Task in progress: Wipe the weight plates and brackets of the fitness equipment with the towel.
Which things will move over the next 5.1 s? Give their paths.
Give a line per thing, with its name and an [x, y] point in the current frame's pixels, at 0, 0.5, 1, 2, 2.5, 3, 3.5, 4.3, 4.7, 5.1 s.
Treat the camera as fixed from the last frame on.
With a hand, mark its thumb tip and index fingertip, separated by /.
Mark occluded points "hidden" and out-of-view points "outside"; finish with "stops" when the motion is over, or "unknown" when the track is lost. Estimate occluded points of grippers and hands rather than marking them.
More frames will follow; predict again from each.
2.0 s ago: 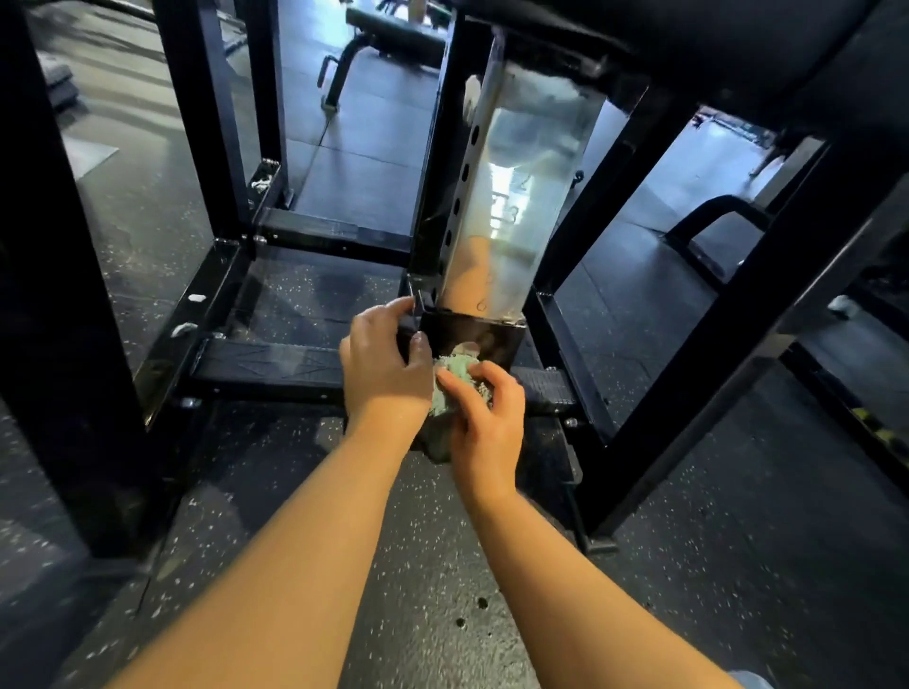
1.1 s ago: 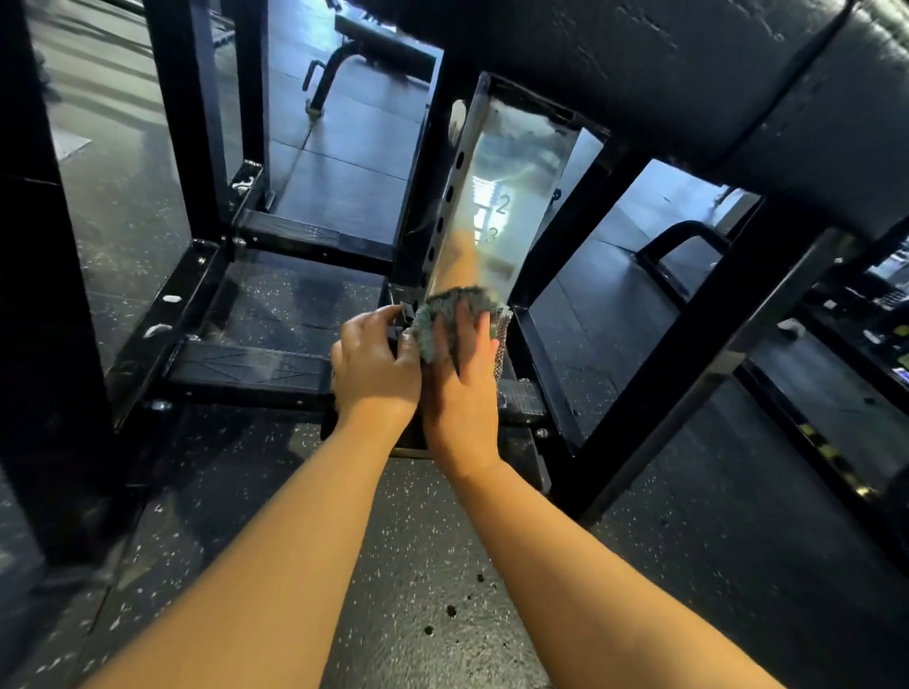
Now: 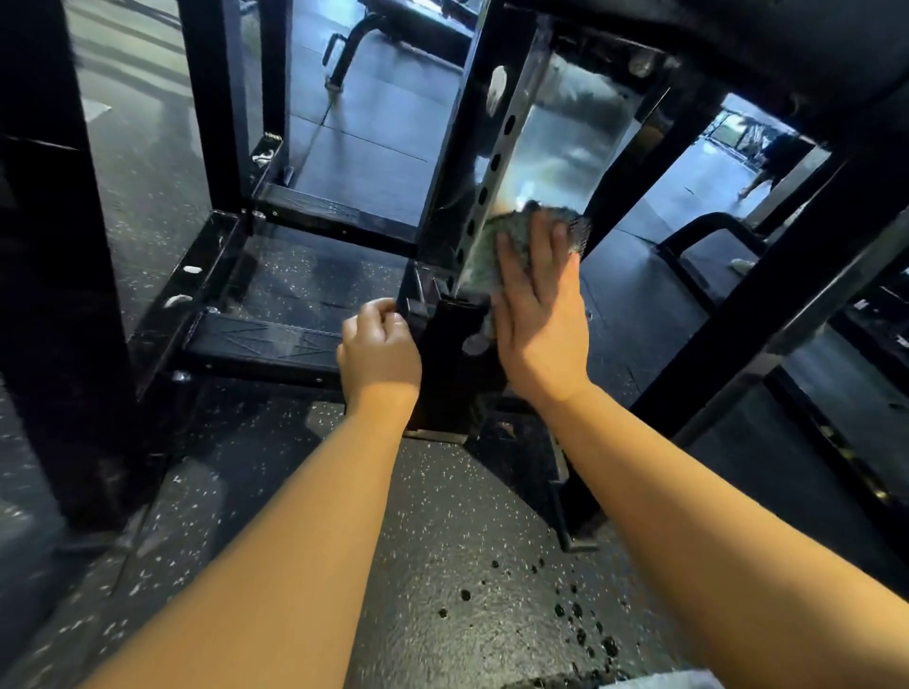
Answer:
green towel: [525, 241] [499, 348] [459, 420] [462, 424] [499, 347] [513, 354] [487, 323] [493, 320] [485, 383] [507, 400]
left hand: [387, 315]/[400, 300] [365, 339]/[383, 328] [384, 346]/[380, 333] [453, 411]/[471, 359] [494, 390]/[510, 339] [509, 361]/[538, 330] [530, 342]/[516, 336] [511, 354]/[526, 337] [409, 331]/[402, 291] [363, 325]/[402, 317]
right hand: [493, 272]/[505, 227] [522, 381]/[483, 345] [465, 459]/[430, 433] [486, 390]/[459, 394] [513, 347]/[482, 346] [507, 367]/[495, 380] [505, 318]/[462, 306] [499, 329]/[476, 312] [488, 398]/[466, 395] [494, 410]/[480, 408]

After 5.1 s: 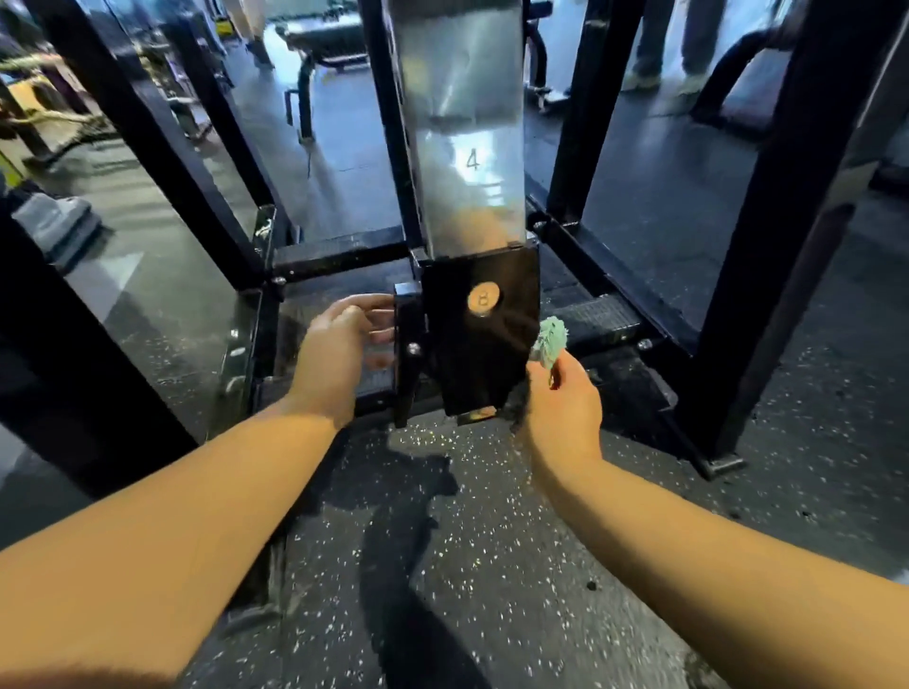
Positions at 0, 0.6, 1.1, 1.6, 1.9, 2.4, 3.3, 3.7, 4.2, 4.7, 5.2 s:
green towel: [550, 342] [480, 369] [352, 312] [365, 304] [407, 287] [397, 249] [409, 264] [403, 289] [366, 293] [412, 285] [402, 292]
left hand: [367, 331]/[398, 305] [346, 311]/[392, 300] [316, 256]/[336, 256] [393, 300]/[399, 255] [419, 334]/[439, 310] [399, 231]/[424, 242] [400, 250]/[413, 249] [392, 301]/[394, 326] [349, 273]/[354, 284] [408, 279]/[407, 264] [407, 291]/[422, 273]
right hand: [540, 359]/[524, 363] [501, 406]/[434, 355] [375, 301]/[357, 275] [408, 339]/[409, 329] [516, 259]/[518, 252] [481, 242]/[497, 263] [493, 253]/[479, 258] [455, 288]/[524, 260] [401, 305]/[496, 278] [401, 293]/[496, 279] [401, 296]/[498, 286]

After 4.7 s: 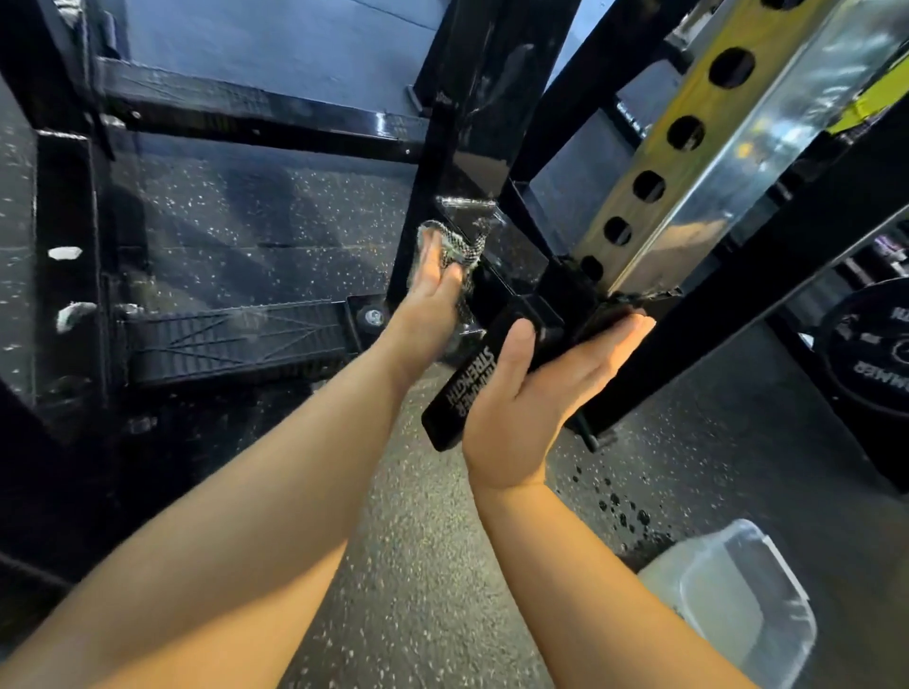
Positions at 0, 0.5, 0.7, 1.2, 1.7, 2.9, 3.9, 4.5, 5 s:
green towel: [452, 259] [456, 274] [438, 231] [499, 219] [498, 236] [507, 291] [555, 303] [473, 327] [449, 503]
left hand: [462, 256]/[438, 222] [480, 284]/[477, 251] [455, 229]/[436, 211] [507, 203]/[500, 219] [499, 202]/[496, 228] [516, 254]/[505, 311] [549, 292]/[536, 298] [515, 323]/[510, 322] [421, 389]/[454, 421]
right hand: [533, 316]/[624, 319] [531, 319]/[620, 325] [531, 319]/[619, 324] [531, 319]/[620, 323] [529, 324]/[623, 324] [525, 321]/[623, 319] [569, 369]/[616, 308] [578, 344]/[630, 285] [521, 378]/[607, 316]

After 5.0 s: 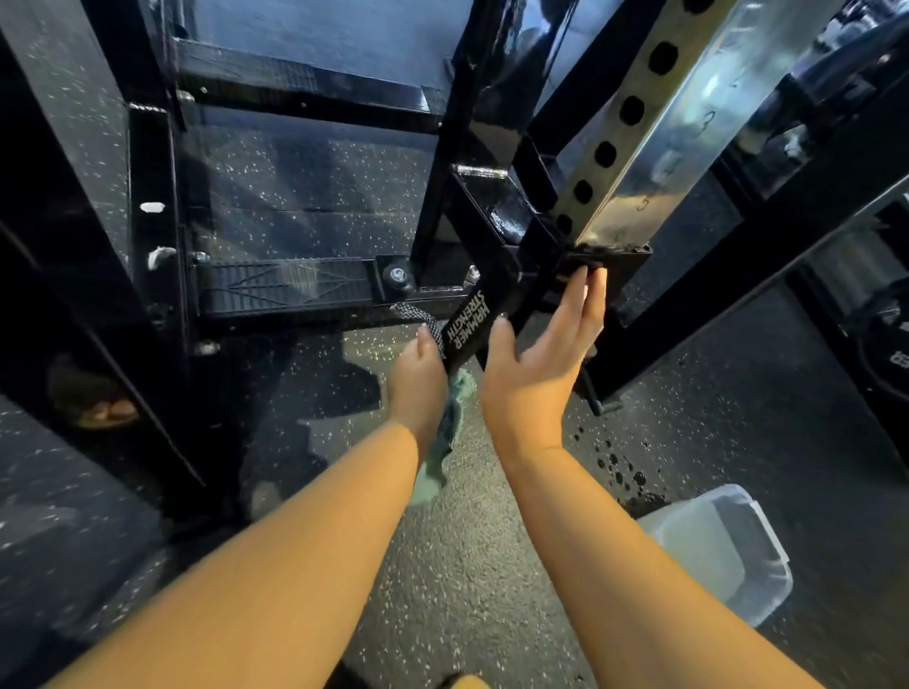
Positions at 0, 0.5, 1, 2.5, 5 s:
green towel: [446, 419] [462, 221] [450, 185] outside hidden
left hand: [428, 327]/[455, 354] [442, 161]/[458, 121] [437, 120]/[475, 133] outside outside
right hand: [505, 315]/[580, 266] [454, 244]/[512, 187] [454, 138]/[465, 121] outside unknown

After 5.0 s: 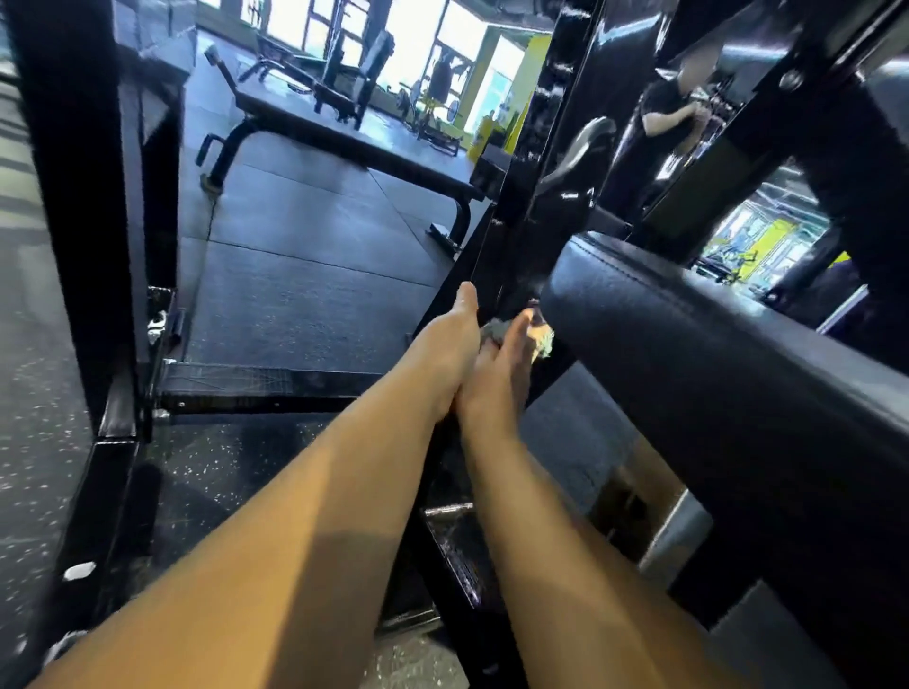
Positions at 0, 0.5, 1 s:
left hand: [473, 283]/[489, 311] [453, 322]/[473, 327] [444, 384]/[448, 374]

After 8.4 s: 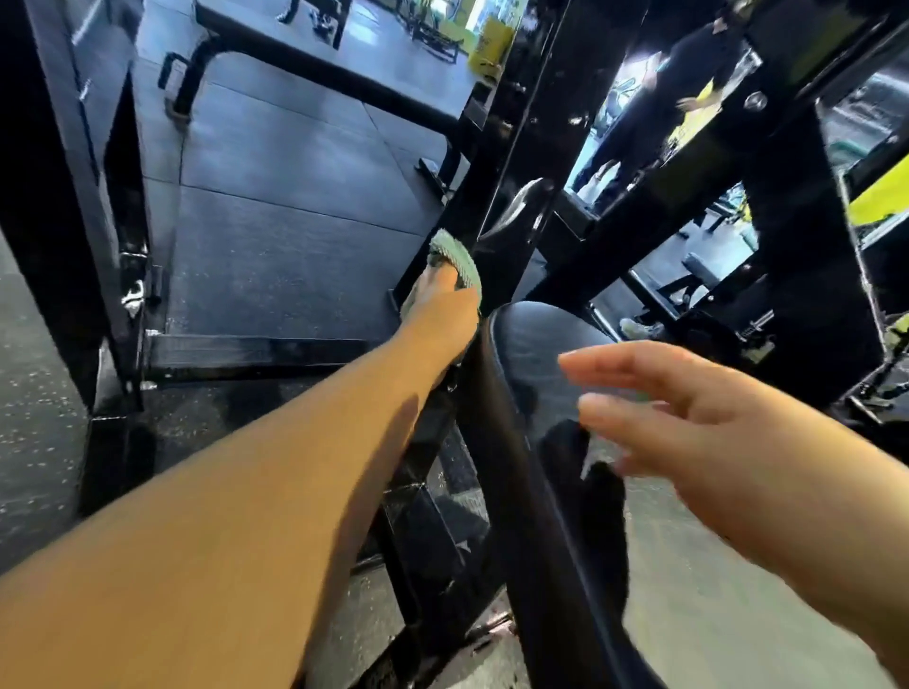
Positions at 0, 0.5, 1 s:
green towel: [454, 264] [492, 232] [504, 223]
left hand: [469, 283]/[457, 252] [503, 218]/[479, 195] [513, 195]/[485, 185]
right hand: [563, 399]/[538, 347] [547, 378]/[542, 372] [514, 271]/[522, 239]

